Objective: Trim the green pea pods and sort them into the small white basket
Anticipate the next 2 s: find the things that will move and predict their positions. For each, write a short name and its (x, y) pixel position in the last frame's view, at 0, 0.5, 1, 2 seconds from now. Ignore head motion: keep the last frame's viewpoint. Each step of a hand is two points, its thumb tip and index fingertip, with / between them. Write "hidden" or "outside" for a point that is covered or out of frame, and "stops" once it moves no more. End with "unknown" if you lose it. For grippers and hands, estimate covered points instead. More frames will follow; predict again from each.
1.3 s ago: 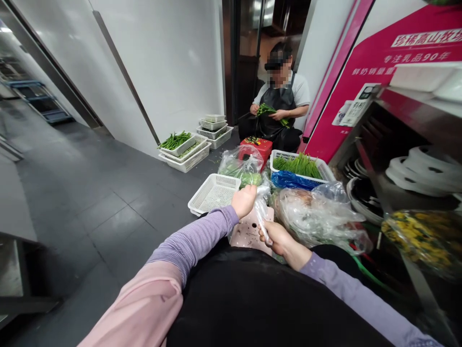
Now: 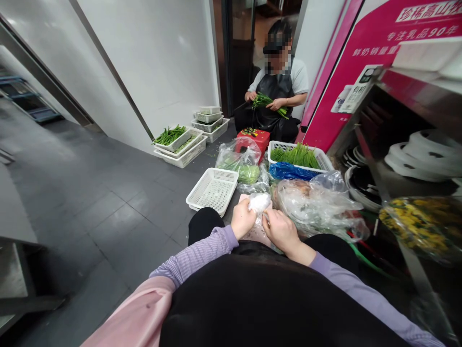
white plastic bag: (260, 202) (264, 207) (263, 206) (251, 199)
right hand: (264, 217)/(264, 219) (263, 225)/(264, 230) (263, 217)/(259, 214) (254, 207)/(254, 198)

